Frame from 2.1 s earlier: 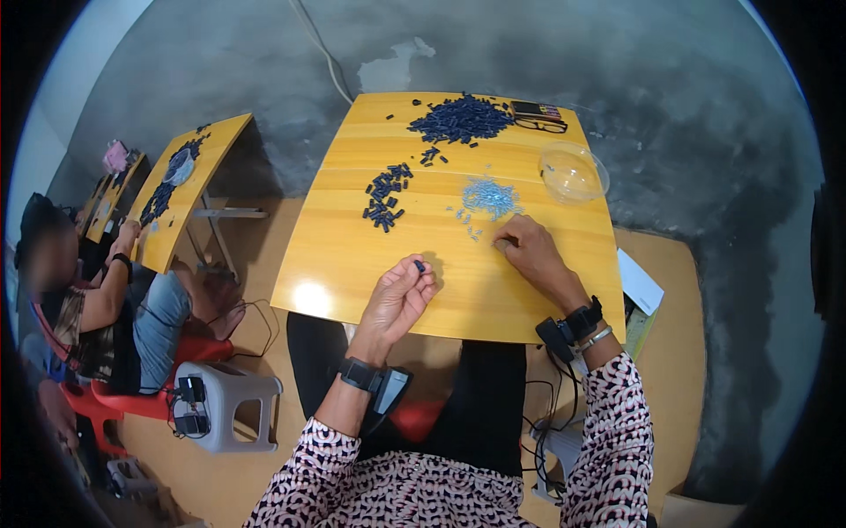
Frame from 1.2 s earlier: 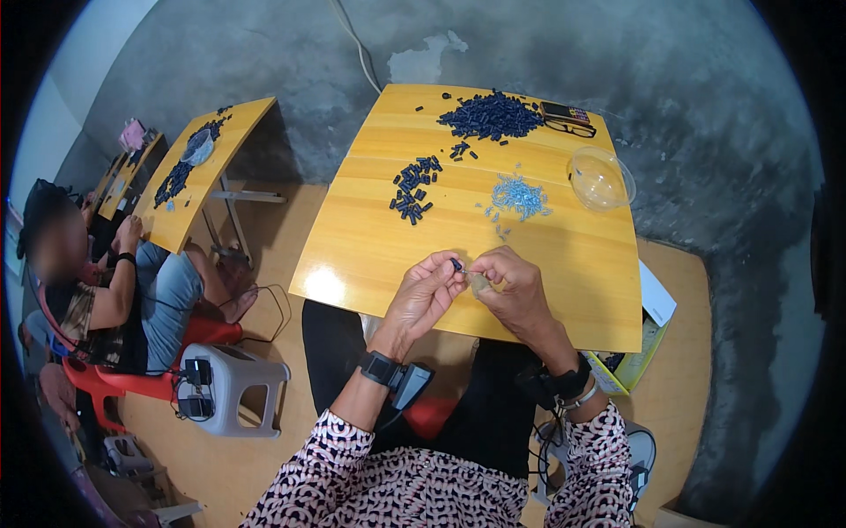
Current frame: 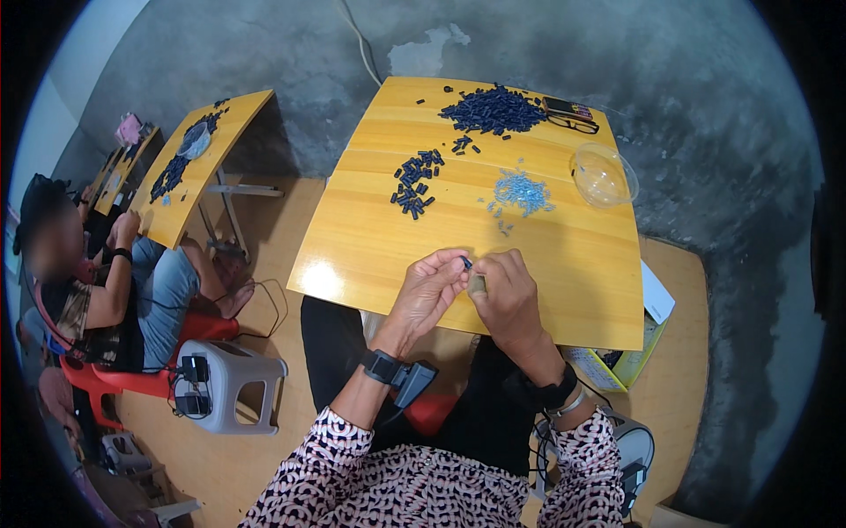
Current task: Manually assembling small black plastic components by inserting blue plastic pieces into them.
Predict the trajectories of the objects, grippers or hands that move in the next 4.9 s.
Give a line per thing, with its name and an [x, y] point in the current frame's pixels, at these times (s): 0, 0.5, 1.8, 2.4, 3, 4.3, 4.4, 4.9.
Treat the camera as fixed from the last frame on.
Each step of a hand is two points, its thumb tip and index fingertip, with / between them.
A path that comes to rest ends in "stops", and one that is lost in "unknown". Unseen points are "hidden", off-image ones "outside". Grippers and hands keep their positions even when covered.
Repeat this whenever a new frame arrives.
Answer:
left hand: [457, 262]/[465, 252] [453, 261]/[463, 252] [460, 266]/[471, 256] [467, 270]/[478, 258] [467, 274]/[479, 266] [465, 272]/[479, 255] stops

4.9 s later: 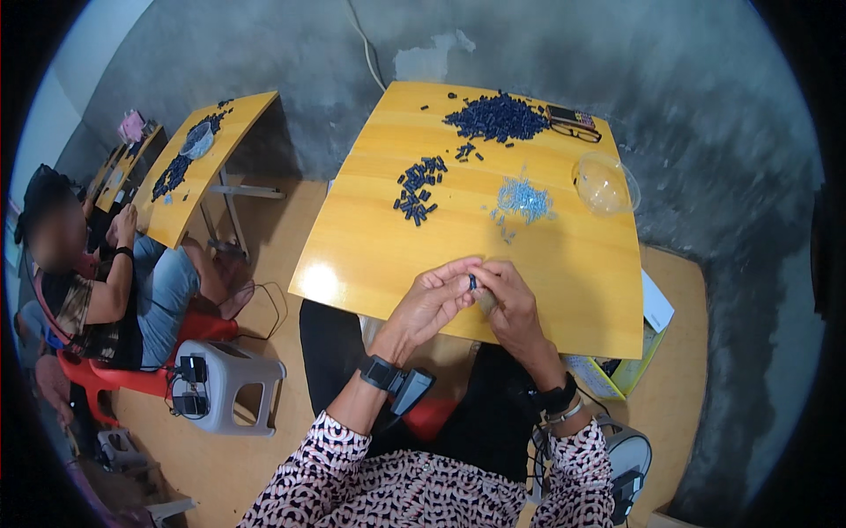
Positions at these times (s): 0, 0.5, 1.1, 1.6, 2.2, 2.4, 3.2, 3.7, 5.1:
small black plastic housing: [472, 281] [472, 279] [449, 258] [458, 265] [455, 264] stops
small black plastic inner piece: hidden hidden hidden hidden [468, 166] [472, 187] [465, 275] stops
left hand: [465, 280]/[478, 262] [466, 278]/[479, 260] [446, 258]/[460, 241] [452, 264]/[463, 255] [448, 264]/[460, 254] [447, 261]/[458, 250] stops
right hand: [479, 289]/[477, 270] [478, 291]/[475, 268] [489, 222]/[487, 215] [475, 159]/[476, 160] [476, 163]/[475, 167] [481, 189]/[478, 186] [472, 283]/[470, 273] stops

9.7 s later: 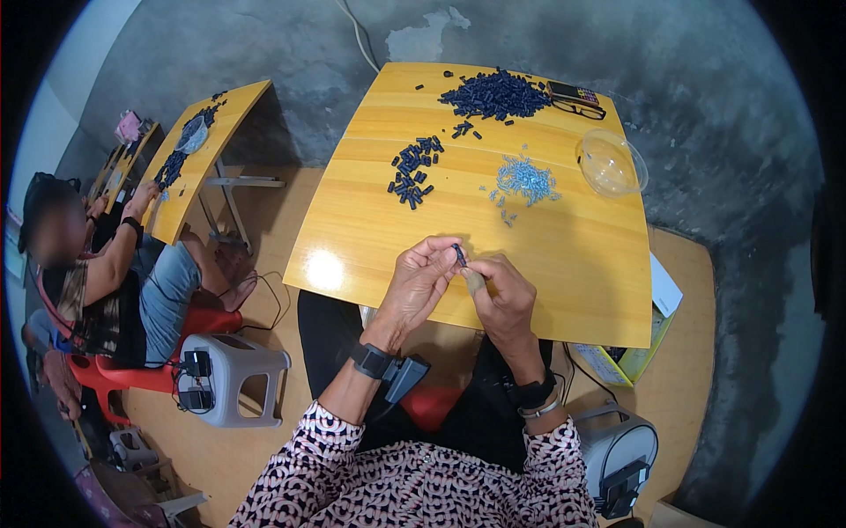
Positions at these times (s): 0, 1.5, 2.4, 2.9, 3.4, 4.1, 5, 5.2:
small black plastic housing: [459, 252] [466, 263] [468, 268] [474, 260] [475, 263] [478, 264] [474, 266] [512, 260]
left hand: [449, 253]/[457, 242] [460, 258]/[474, 236] [462, 261]/[476, 241] [471, 283]/[482, 241] [471, 281]/[482, 244] [474, 281]/[485, 249] [460, 253]/[481, 242] [455, 249]/[477, 241]
right hand: [469, 273]/[475, 267] [474, 273]/[465, 247] [466, 279]/[466, 250] [473, 275]/[472, 245] [474, 275]/[475, 251] [479, 279]/[479, 255] [477, 275]/[475, 250] [513, 274]/[513, 251]

